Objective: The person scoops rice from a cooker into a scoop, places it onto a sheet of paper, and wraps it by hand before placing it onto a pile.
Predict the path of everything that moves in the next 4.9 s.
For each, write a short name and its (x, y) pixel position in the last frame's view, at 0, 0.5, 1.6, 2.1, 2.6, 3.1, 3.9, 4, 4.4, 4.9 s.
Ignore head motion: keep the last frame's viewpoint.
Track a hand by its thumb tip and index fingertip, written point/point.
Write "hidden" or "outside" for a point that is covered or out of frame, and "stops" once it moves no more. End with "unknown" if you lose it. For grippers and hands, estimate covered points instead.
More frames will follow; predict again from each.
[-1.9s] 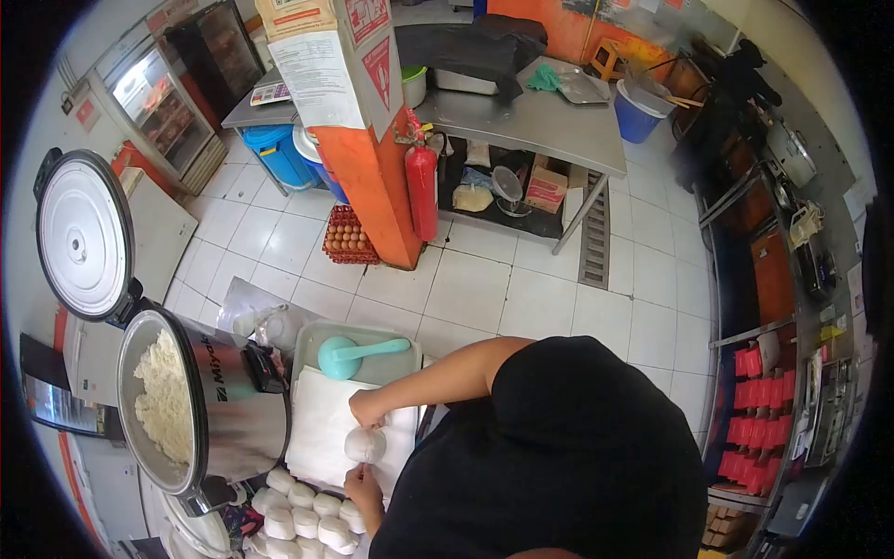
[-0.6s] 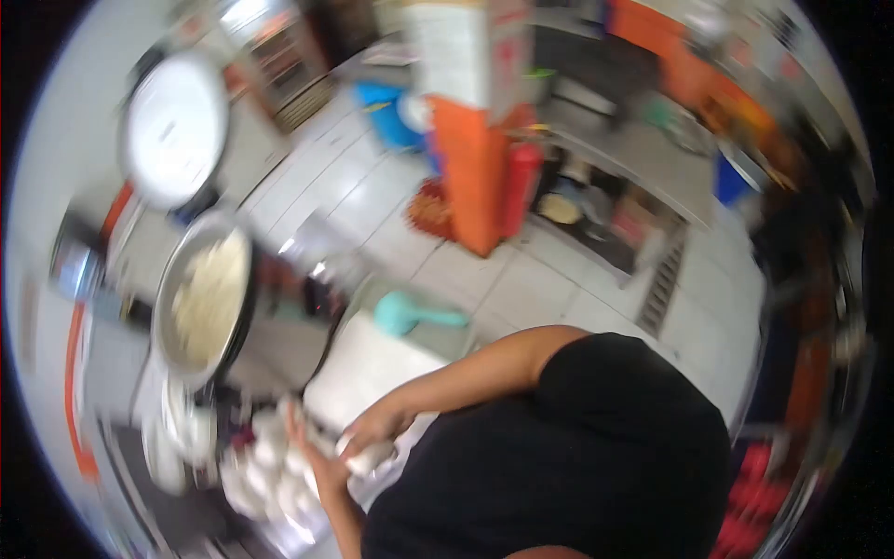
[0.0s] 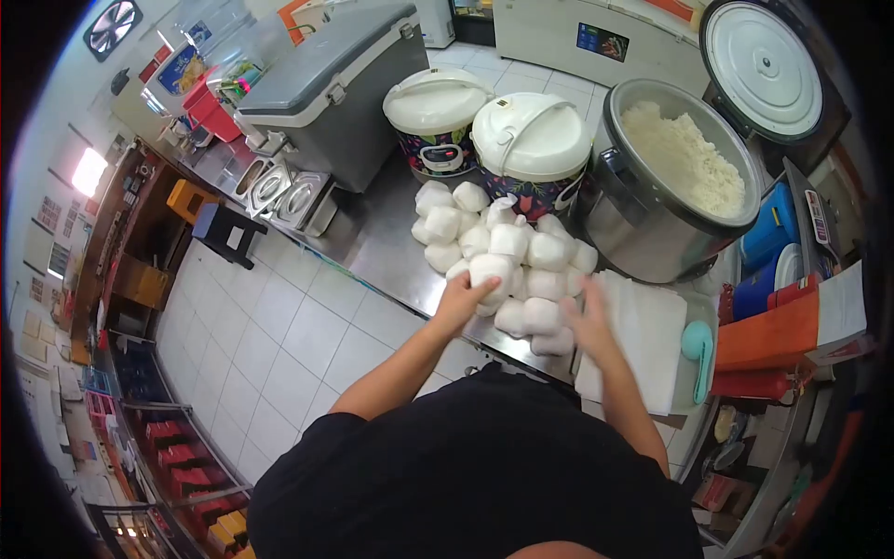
teal plastic rice scoop: (698, 347) (696, 340) (648, 198) (655, 175) (646, 200) (663, 194) (653, 171) (657, 174) (705, 177) (654, 362)
paper-wrapped rice portion: (490, 273) (451, 215) (468, 217) stops
left hand: (496, 278)/(496, 273) (474, 207)/(457, 199) (662, 218)/(638, 147) (658, 222)/(643, 151) (654, 223)/(642, 156) (659, 219)/(645, 158) (658, 214)/(638, 154) (658, 214)/(637, 154) (659, 219)/(639, 156) (604, 382)/(616, 346)
right hand: (563, 302)/(579, 279) (697, 350)/(714, 339) (667, 209)/(681, 215) (679, 185)/(685, 191) (672, 201)/(685, 209) (699, 198)/(711, 208) (688, 185)/(692, 195) (688, 186)/(704, 202) (732, 193)/(734, 205) (669, 376)/(660, 386)

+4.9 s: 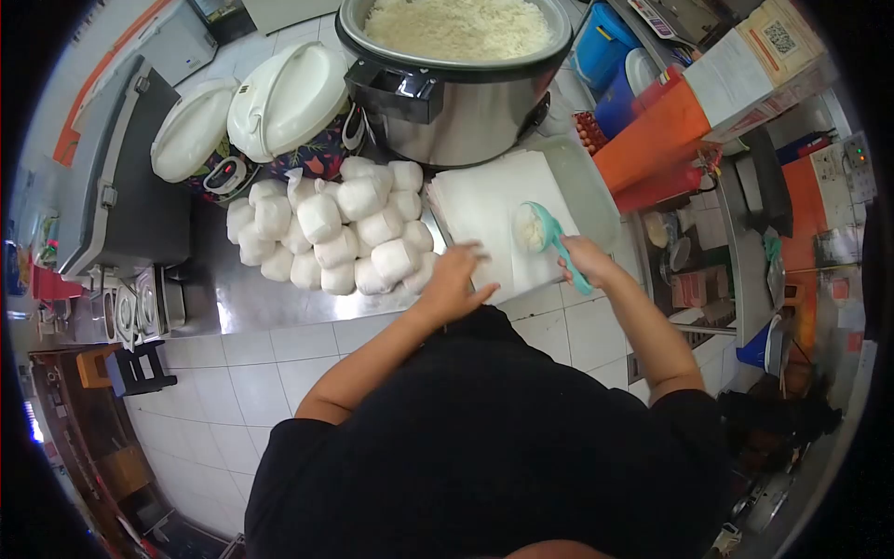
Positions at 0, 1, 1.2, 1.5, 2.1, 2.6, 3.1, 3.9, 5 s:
teal plastic rice scoop: (539, 229) (582, 182) stops
paper-wrapped rice portion: (503, 224) (503, 224) (504, 226) (506, 226) (504, 248) (509, 237) (518, 246) (507, 245) (509, 247)
left hand: (492, 286)/(480, 245) (503, 308)/(498, 283) (500, 299)/(498, 287) (496, 258)/(493, 256) (484, 246)/(476, 243) (535, 278)/(538, 247) (519, 250)/(524, 233) (499, 252)/(492, 244) (500, 256)/(498, 242)
right hand: (561, 236)/(558, 250) (558, 256)/(551, 239) (544, 277)/(535, 264) (557, 247)/(553, 239) (541, 231)/(548, 228) (526, 209)/(519, 194) (551, 251)/(545, 251) (539, 235)/(541, 227) (535, 240)/(541, 231)

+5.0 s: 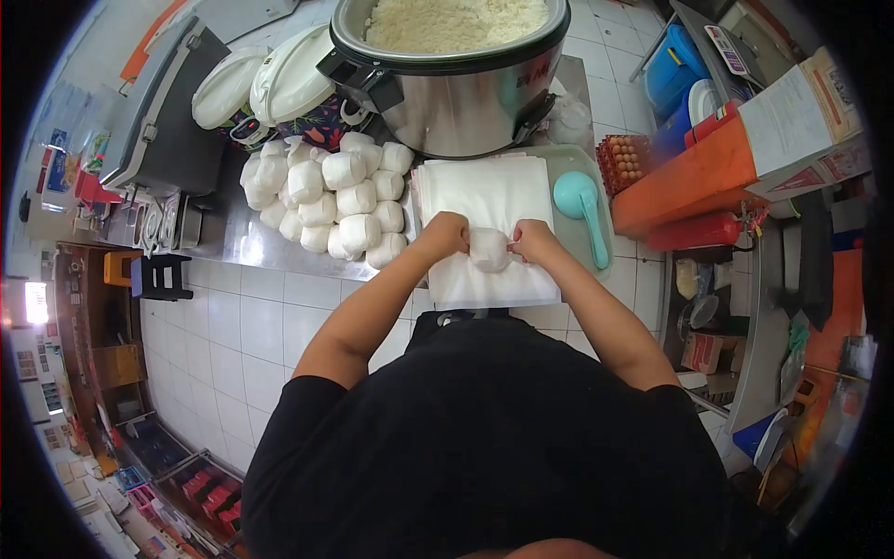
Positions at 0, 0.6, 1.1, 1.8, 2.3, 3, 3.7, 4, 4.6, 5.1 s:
teal plastic rice scoop: (578, 200) (578, 200) (578, 200) (578, 200) (578, 200) outside (430, 80) (429, 66) (443, 66) (415, 64)
paper-wrapped rice portion: (487, 249) (494, 260) (414, 251) (288, 260) (256, 239) (257, 232) stops
left hand: (463, 255)/(466, 240) (495, 278)/(485, 267) (426, 266)/(406, 263) (260, 239)/(250, 223) (260, 243)/(262, 242) (230, 170)/(223, 158) (373, 86)/(333, 29) stops
right hand: (509, 248)/(519, 241) (503, 233)/(503, 231) (394, 265)/(411, 235) (278, 227)/(276, 236) (402, 196)/(414, 162) outside (448, 75)/(467, 73) (443, 57)/(469, 60) (468, 56)/(481, 57) (439, 48)/(465, 54)

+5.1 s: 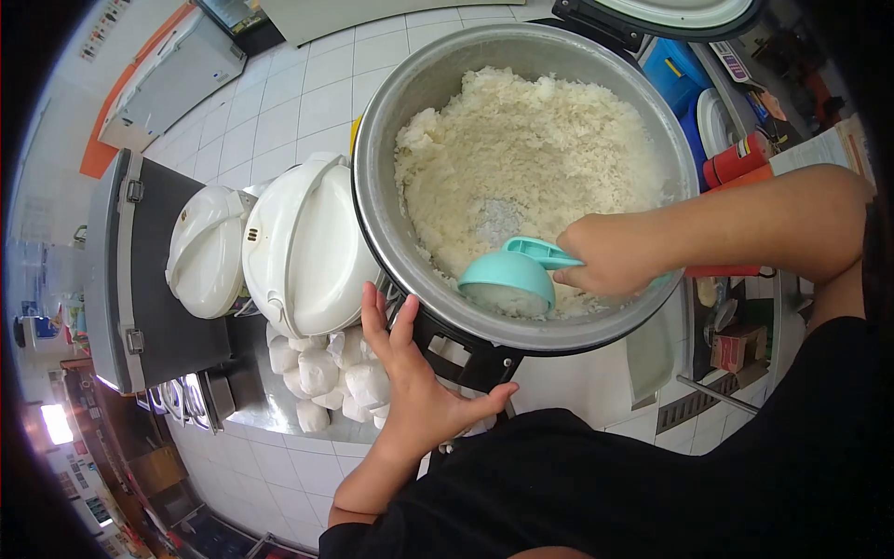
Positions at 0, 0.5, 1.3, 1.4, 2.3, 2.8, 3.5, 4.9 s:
teal plastic rice scoop: (511, 275) (541, 265) (610, 378) (586, 385) (643, 334) stops
left hand: (512, 385)/(411, 293) (508, 385)/(391, 298) (534, 470)/(538, 447) (534, 467)/(536, 445) (540, 454)/(540, 430) (550, 453)/(542, 428) (536, 400)/(524, 407) (560, 425)/(561, 416)
right hand: (564, 281)/(592, 278) (607, 288)/(623, 295) (615, 409)/(622, 395) (601, 410)/(620, 390) (610, 432)/(603, 413) (611, 417)/(608, 407) (599, 371)/(605, 367) (602, 403)/(596, 398)

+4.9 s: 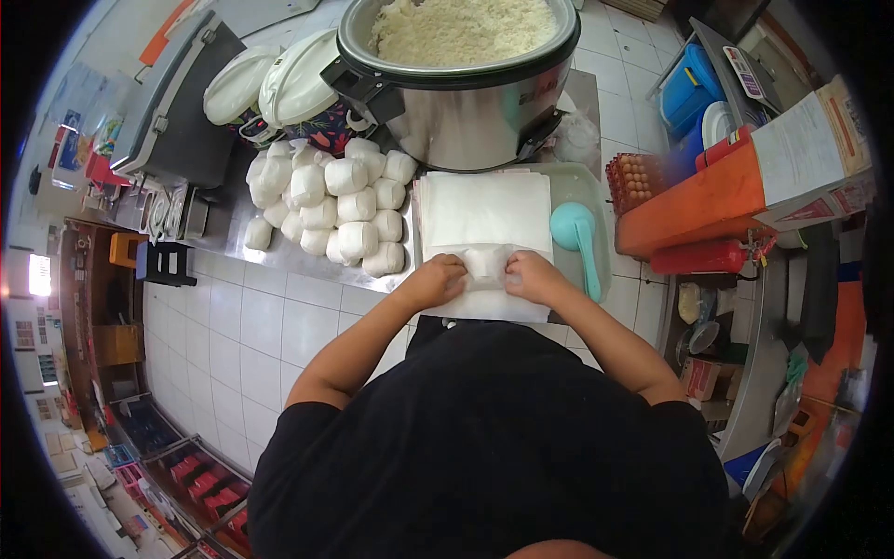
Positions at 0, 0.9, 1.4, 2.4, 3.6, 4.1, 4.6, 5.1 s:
teal plastic rice scoop: (574, 231) (574, 231) (574, 231) (574, 231) (635, 163) (423, 50) (423, 89) (440, 62)
paper-wrapped rice portion: (485, 266) (491, 270) (490, 266) (456, 274) (246, 208) stops
left hand: (459, 283)/(464, 275) (466, 283)/(466, 273) (474, 269)/(484, 242) (414, 288)/(395, 244) (240, 201)/(229, 197) (328, 92)/(318, 46) (378, 100)/(344, 38) (377, 99)/(339, 33)
right hand: (513, 280)/(508, 274) (511, 272)/(514, 263) (511, 265)/(516, 260) (395, 290)/(406, 275) (612, 179)/(634, 174) (438, 26)/(440, 29) (438, 77)/(465, 82) (459, 48)/(457, 48)

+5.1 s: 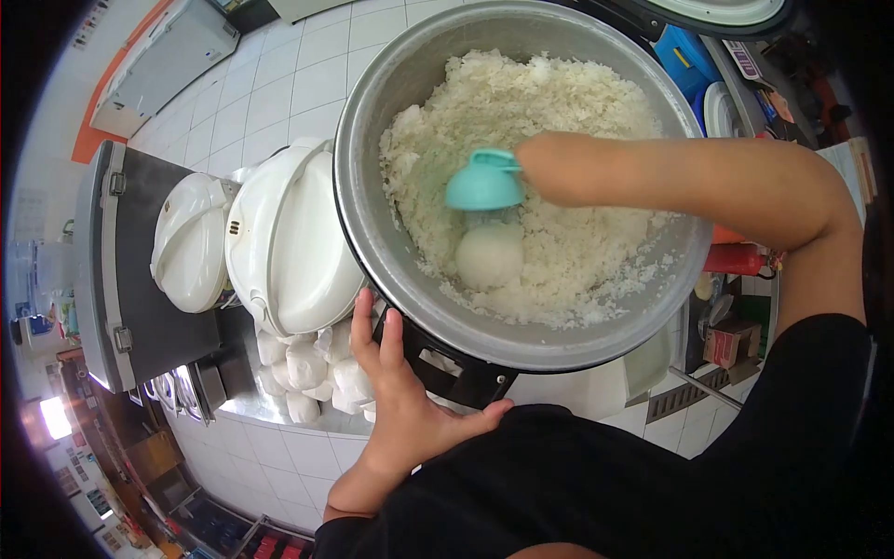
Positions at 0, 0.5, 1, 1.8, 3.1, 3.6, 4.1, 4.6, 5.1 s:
teal plastic rice scoop: (486, 184) (490, 269) (544, 284) (578, 369) (632, 334) stops
rice portion with white paper: hidden hidden hidden (544, 415) (572, 398) (565, 390) (569, 411) (568, 404) (562, 406)
left hand: (506, 402)/(389, 303) (504, 401)/(389, 308) (504, 405)/(387, 315) (511, 459)/(516, 429) (523, 409)/(516, 406) (516, 392)/(509, 390) (532, 437)/(538, 424) (530, 409)/(519, 396) (531, 406)/(522, 400)
right hand: (531, 185)/(523, 177) (533, 269)/(567, 271) (619, 314)/(623, 319) (588, 399)/(604, 381) (604, 389)/(603, 379) (609, 365)/(600, 360) (610, 384)/(603, 380) (610, 375)/(610, 375) (588, 379)/(598, 375)

